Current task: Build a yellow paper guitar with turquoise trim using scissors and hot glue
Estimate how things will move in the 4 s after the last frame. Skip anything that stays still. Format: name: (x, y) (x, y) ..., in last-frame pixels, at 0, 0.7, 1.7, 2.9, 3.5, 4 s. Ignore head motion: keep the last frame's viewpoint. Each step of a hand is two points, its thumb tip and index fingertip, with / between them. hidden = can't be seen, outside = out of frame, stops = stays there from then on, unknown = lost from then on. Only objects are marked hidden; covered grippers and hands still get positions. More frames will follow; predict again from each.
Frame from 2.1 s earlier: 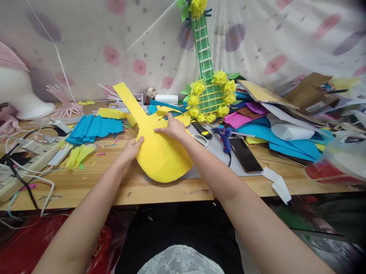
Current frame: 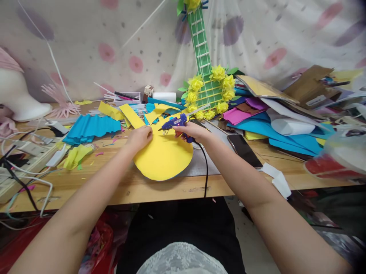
blue hot glue gun: (177, 123) (177, 121) (172, 124) (171, 124) (165, 126) (171, 123)
right hand: (171, 128)/(176, 132) (171, 126)/(176, 131) (166, 132)/(171, 133) (167, 131)/(170, 129) (160, 134)/(164, 133) (168, 130)/(172, 129)

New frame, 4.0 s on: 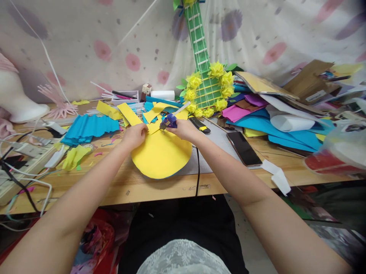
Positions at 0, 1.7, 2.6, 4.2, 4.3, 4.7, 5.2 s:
blue hot glue gun: (170, 122) (218, 121) (218, 124) stops
left hand: (142, 132)/(148, 131) (157, 140)/(158, 130) (166, 128)/(164, 121) (144, 117)/(143, 109) (128, 112)/(126, 106) (142, 148)/(139, 152) (144, 150)/(144, 149)
right hand: (167, 129)/(171, 128) (210, 122)/(209, 128) (211, 125)/(210, 129) (212, 125)/(211, 129) (212, 124)/(211, 129) (213, 126)/(217, 129) (213, 128)/(217, 129)

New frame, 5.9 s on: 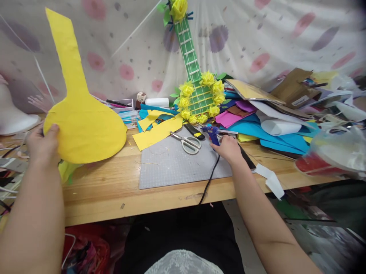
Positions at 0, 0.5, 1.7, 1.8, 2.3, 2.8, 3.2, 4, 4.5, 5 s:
yellow paper guitar cutout: (83, 124) (62, 106) (61, 111) (57, 111) (49, 112) (76, 121) (96, 128) (145, 140) stops
thin white stick: hidden hidden (122, 112) (115, 104) (114, 111) (147, 94) (158, 110) (155, 122) (150, 148) (158, 149)
thin white stick: hidden hidden (123, 113) (112, 104) (115, 115) (152, 99) (159, 112) (162, 119) (154, 138) (173, 118)
left hand: (59, 128)/(56, 123) (40, 121)/(34, 116) (46, 129)/(40, 129) (40, 131)/(32, 131) (19, 130)/(11, 135) unknown
right hand: (211, 144)/(220, 141) (154, 141)/(152, 138) (146, 119)/(143, 117) (137, 118)/(135, 117) (131, 117)/(133, 119) (151, 111)/(151, 113) (160, 122)/(161, 123) (173, 135)/(176, 140) (172, 146)/(172, 151) (179, 133)/(182, 142)

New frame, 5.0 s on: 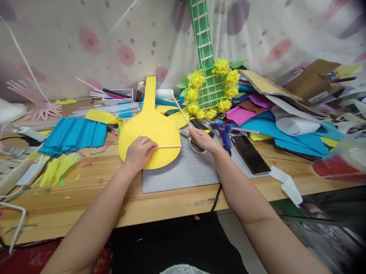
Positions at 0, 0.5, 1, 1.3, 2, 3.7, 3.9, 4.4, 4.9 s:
yellow paper guitar cutout: (150, 136) (150, 136) (150, 136) (150, 136) (150, 137) (150, 136) (151, 136) (150, 138) (126, 125)
thin white stick: (163, 147) (162, 147) (152, 151) (148, 153) (151, 152) (150, 152) (156, 152) (140, 131) (73, 116)
thin white stick: (182, 112) (190, 123) (186, 128) stops
left hand: (156, 146)/(157, 148) (154, 149)/(156, 150) (137, 140)/(138, 137) (121, 138)/(119, 128) (133, 147)/(120, 127) (123, 135)/(121, 134) (147, 149)/(146, 148) (130, 137)/(130, 139) (72, 128)/(82, 133)
right hand: (188, 129)/(190, 139) (193, 131)/(197, 134) (171, 150)/(173, 150) (171, 151)/(175, 152) (178, 147)/(180, 143) (180, 143)/(182, 143) (181, 140)/(183, 141) (172, 137)/(171, 135) (154, 123)/(154, 120)

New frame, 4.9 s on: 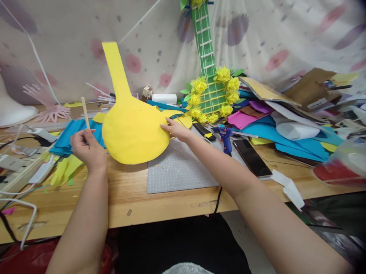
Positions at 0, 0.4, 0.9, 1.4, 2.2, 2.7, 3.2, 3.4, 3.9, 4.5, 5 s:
yellow paper guitar cutout: (133, 128) (132, 137) stops
pleated turquoise paper strip: (70, 138) (70, 138) (70, 138) (70, 138) (70, 138) (89, 133) (66, 137) (66, 137) (67, 133) (65, 131) (79, 136)
thin white stick: (86, 118) (132, 127) (136, 129) (132, 116) (176, 131) (181, 135) (175, 134) stops
curved yellow paper scrap: (170, 113) (166, 114) (162, 116) (172, 118) (168, 115) stops
left hand: (85, 129)/(94, 134) (126, 135)/(126, 139) (131, 135)/(130, 138) (132, 127)/(130, 128) (111, 119)/(109, 114) (82, 143)/(73, 136) unknown
right hand: (160, 126)/(159, 124) (160, 119)/(164, 118) (170, 110)/(168, 110) (182, 119)/(181, 110) (172, 140)/(172, 137) (177, 141)/(176, 138) (178, 140)/(174, 142) stops

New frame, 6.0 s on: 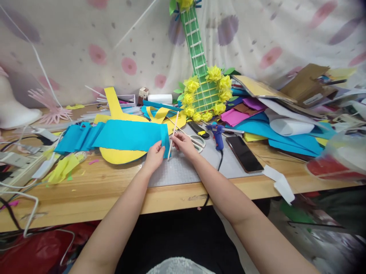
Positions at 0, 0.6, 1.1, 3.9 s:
pleated turquoise paper strip: (117, 135) (120, 136) (121, 137) (122, 113)
thin white stick: (173, 135) (173, 134) (172, 130) (188, 94)
left hand: (168, 145)/(170, 142) (177, 156)/(178, 144) (177, 159)/(181, 146) unknown
right hand: (170, 135)/(172, 140) (171, 136)/(175, 140) (173, 138)/(175, 140) (205, 95)/(202, 94)

